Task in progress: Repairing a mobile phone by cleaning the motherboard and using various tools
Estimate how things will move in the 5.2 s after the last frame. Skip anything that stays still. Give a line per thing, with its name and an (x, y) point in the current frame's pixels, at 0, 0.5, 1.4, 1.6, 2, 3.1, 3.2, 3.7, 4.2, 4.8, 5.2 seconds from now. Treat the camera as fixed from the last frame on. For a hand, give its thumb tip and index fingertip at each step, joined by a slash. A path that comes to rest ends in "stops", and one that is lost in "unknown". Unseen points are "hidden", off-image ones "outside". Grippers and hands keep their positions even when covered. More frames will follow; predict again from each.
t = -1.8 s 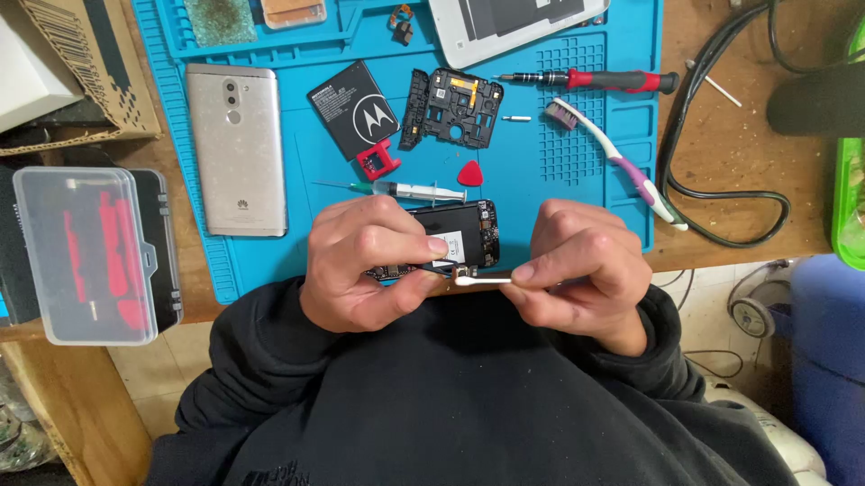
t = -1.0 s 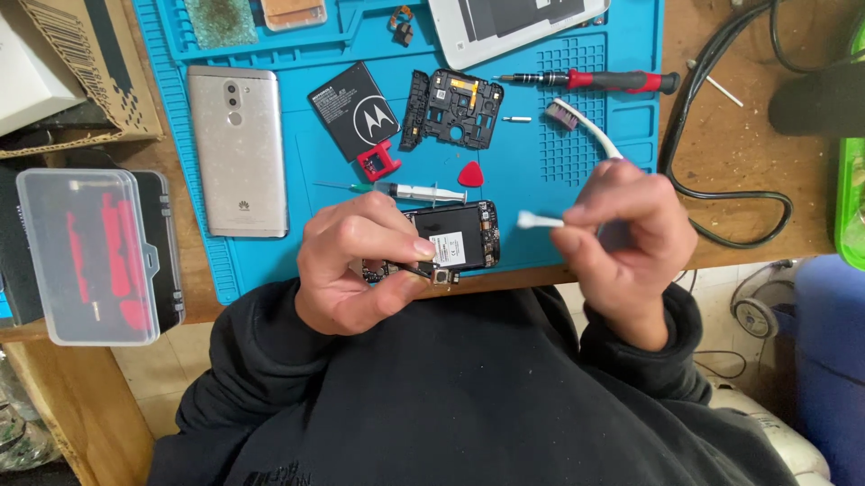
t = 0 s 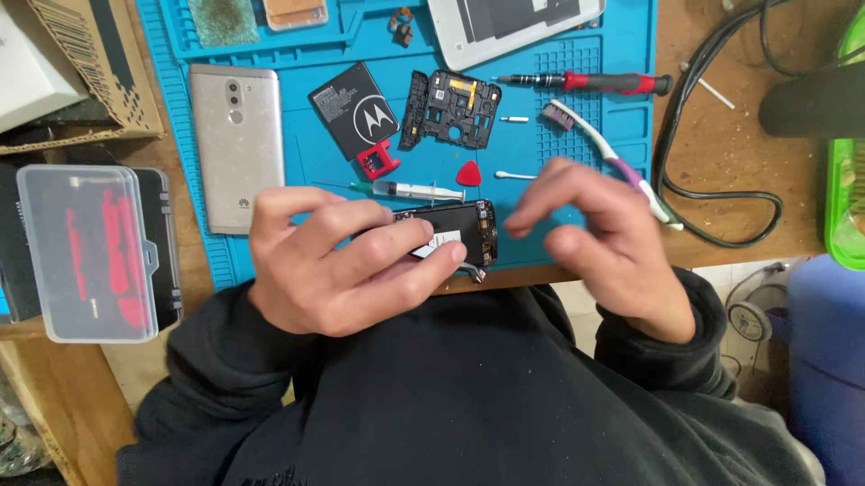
syringe with green needle hub: (409, 190) (409, 190) (409, 190) (409, 190) (399, 193) (522, 219) (516, 219) (498, 215) (505, 217) stops
black tweezers: (457, 267) (436, 263) (399, 256) (355, 258) (322, 289) (336, 267) (337, 266) (336, 275) (340, 277) stops
small camera module with flex connector: (476, 274) (466, 264) (448, 247) hidden hidden hidden hidden hidden hidden hidden hidden
left hand: (450, 247)/(456, 245) (448, 235)/(432, 223) (431, 267)/(436, 240) (401, 255)/(399, 238) (374, 270)/(370, 250) (379, 237)/(373, 222) (378, 238)/(372, 222) (386, 241)/(375, 226) (388, 240)/(379, 231) stops
right hand: (557, 240)/(516, 225) (450, 256)/(457, 252) (429, 268)/(442, 235) (489, 238)/(490, 200) (424, 199)/(445, 181) (563, 233)/(584, 219) (557, 233)/(581, 217) (540, 219)/(565, 213) (539, 223)/(568, 217) stops

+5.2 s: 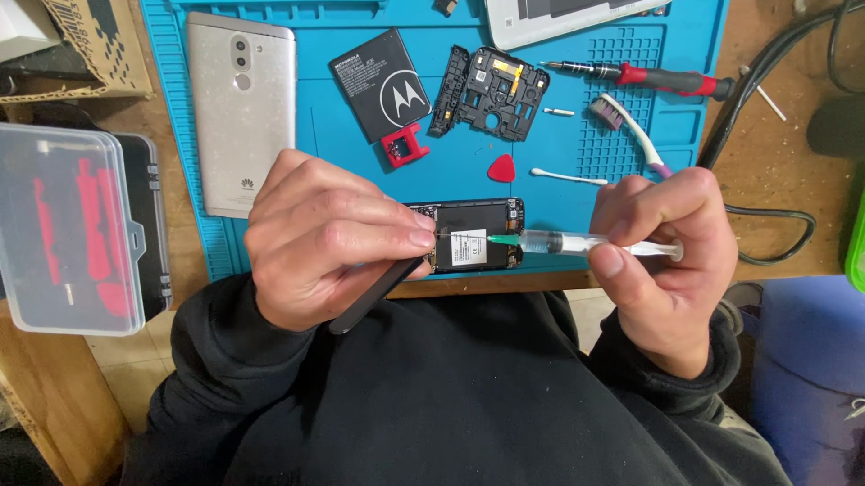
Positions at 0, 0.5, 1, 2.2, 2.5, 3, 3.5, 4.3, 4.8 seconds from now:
syringe with green needle hub: (584, 244) (580, 242) (587, 242) (578, 241) (582, 240) (582, 243) (582, 241) (627, 228) (627, 171)
black tweezers: (378, 294) (381, 295) (379, 293) (338, 290) (336, 289) (332, 290) (331, 291) (361, 279) (347, 251)
left hand: (430, 250)/(424, 240) (437, 248)/(428, 239) (433, 247)/(427, 237) (413, 268)/(400, 244) (413, 267)/(396, 244) (414, 269)/(396, 243) (414, 268)/(397, 248) (428, 261)/(419, 239) (404, 246)/(405, 223)
right hand: (598, 247)/(632, 237) (587, 245)/(622, 238) (594, 249)/(626, 238) (602, 242)/(635, 234) (600, 241)/(633, 233) (600, 241)/(636, 232) (601, 240)/(635, 231) (619, 179)/(648, 177) (647, 149)/(669, 154)

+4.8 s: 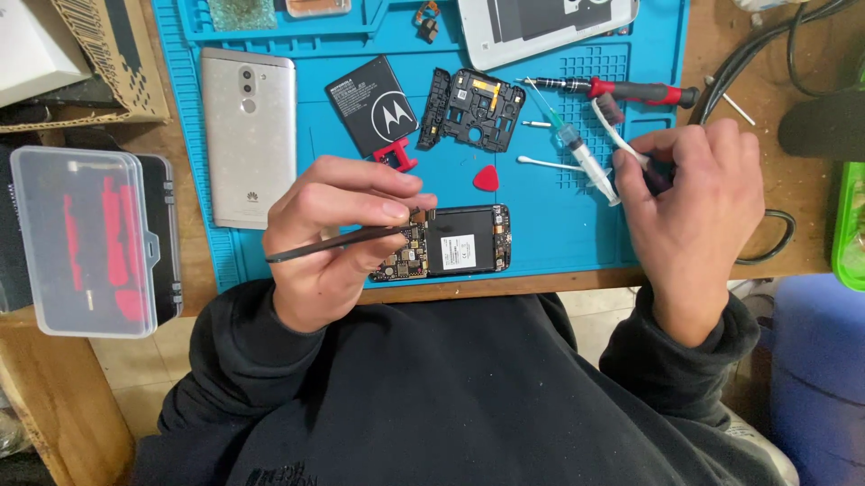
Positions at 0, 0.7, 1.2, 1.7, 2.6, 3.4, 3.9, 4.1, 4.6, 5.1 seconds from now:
purple and white toothbrush: (639, 159) (557, 224) (540, 227) (534, 239) (516, 237) (497, 205) (527, 174) (584, 160) (570, 187) (557, 187)
black tweezers: (341, 242) (322, 237) (321, 239) (319, 238) (329, 254) (267, 226) (333, 230) (345, 224) (343, 216) (374, 203)
small camera module with flex connector: (423, 216) (421, 230) (429, 242) (428, 241) (431, 237) (427, 205) (424, 189) stops
left hand: (392, 236)/(393, 216) (383, 242)/(384, 224) (388, 253)/(389, 233) (385, 251)/(383, 231) (391, 254)/(393, 236) (339, 229)/(336, 205) (377, 215)/(366, 208) (387, 214)/(379, 200) (358, 210)/(363, 198) (379, 193)/(381, 189)
right hand: (625, 153)/(647, 157) (556, 232)/(523, 211) (514, 228)/(511, 211) (511, 236)/(506, 224) (429, 246)/(442, 223) (423, 228)/(439, 204) (493, 185)/(497, 152) (578, 172)/(575, 166) (566, 201)/(556, 174) (568, 197)/(581, 175)

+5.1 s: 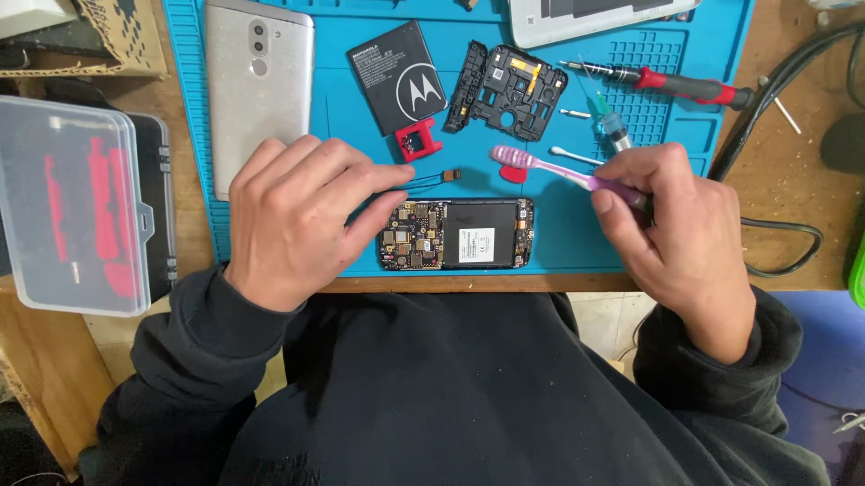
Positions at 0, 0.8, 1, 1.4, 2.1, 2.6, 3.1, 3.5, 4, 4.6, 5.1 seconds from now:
purple and white toothbrush: (591, 182) (569, 191) (565, 190) (560, 191) (545, 193) (541, 185) (543, 190) (541, 197) (557, 199) (570, 209) (591, 199)
small camera module with flex connector: (451, 174) (452, 175) (451, 175) (450, 176) hidden hidden hidden hidden (448, 181) (452, 181) (476, 177)
left hand: (401, 176)/(404, 172) (408, 173)/(409, 167) (408, 175)/(405, 174) (404, 174)/(408, 172) (404, 177)/(411, 174) (397, 175)/(400, 170) (395, 171)/(398, 169) (396, 170)/(397, 168) (395, 162)/(391, 166) (448, 176)/(413, 177) (470, 152)/(438, 172)
right hand: (602, 194)/(618, 172) (582, 197)/(583, 183) (574, 198)/(574, 184) (575, 196)/(573, 185) (550, 194)/(555, 188) (541, 189)/(558, 185) (543, 193)/(552, 188) (542, 196)/(552, 193) (566, 200)/(569, 193) (585, 224)/(585, 198) (600, 208)/(596, 190)

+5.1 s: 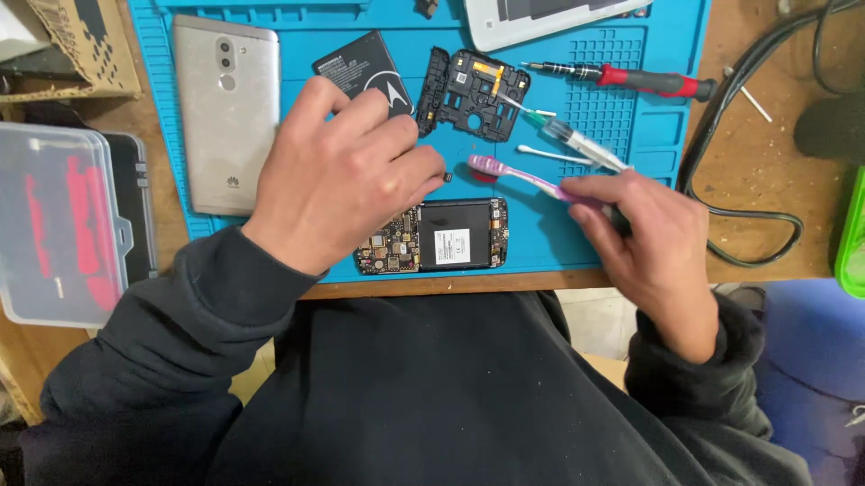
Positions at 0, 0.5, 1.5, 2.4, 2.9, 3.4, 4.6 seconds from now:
purple and white toothbrush: (564, 194) (537, 197) (532, 198) (516, 196) (501, 193) (508, 192) (547, 218)
small camera module with flex connector: (446, 177) (440, 175) (441, 176) hidden hidden hidden (479, 208)
left hand: (441, 153)/(408, 174) (441, 149)/(406, 166) (436, 136)/(410, 169) (433, 160)/(411, 159) (430, 156)/(415, 157) (430, 154)/(415, 156) (466, 178)/(438, 201)
right hand: (573, 203)/(568, 185) (548, 200)/(551, 193) (544, 197)/(551, 200) (527, 201)/(533, 194) (509, 198)/(517, 190) (517, 192)/(525, 189) (477, 242)/(495, 204)

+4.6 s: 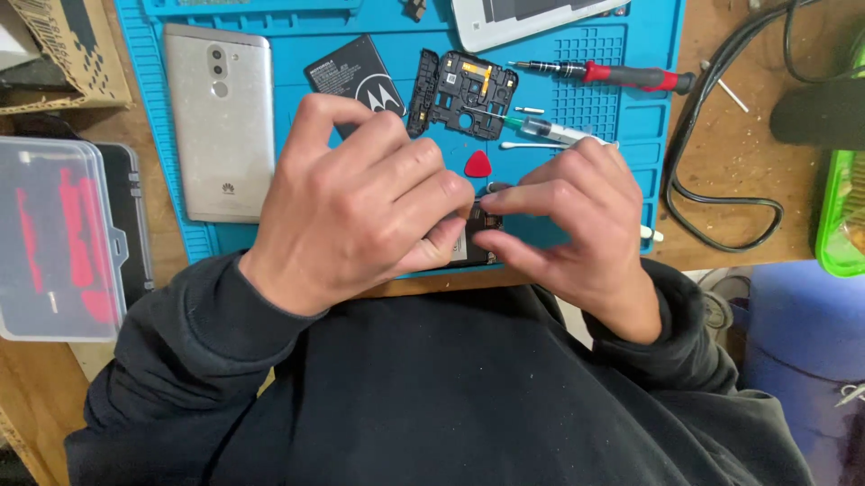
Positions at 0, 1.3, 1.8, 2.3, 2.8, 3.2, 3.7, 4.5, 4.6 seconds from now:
white cotton swab: (535, 146) (535, 146) (523, 155) (485, 246) (478, 241) (487, 256) (502, 264) (487, 271) (486, 268)
small camera module with flex connector: (476, 204) (454, 223) (454, 228) (454, 233) (454, 240) (454, 245) (452, 258) (444, 272) (445, 275)
left hand: (462, 176)/(436, 199) (460, 207)/(439, 210) (467, 219)/(449, 216) (467, 236)/(452, 228) (470, 245)/(454, 228) (461, 244)/(451, 226) (455, 268)/(442, 239) (449, 281)/(442, 248) (449, 284)/(443, 251)
right hand: (475, 238)/(490, 200) (547, 138)/(570, 153) (541, 139)/(560, 148) (499, 232)/(509, 236) (497, 238)/(511, 229) (506, 263)/(520, 250) (519, 261)/(534, 250) (495, 265)/(514, 254) (502, 262)/(512, 249)

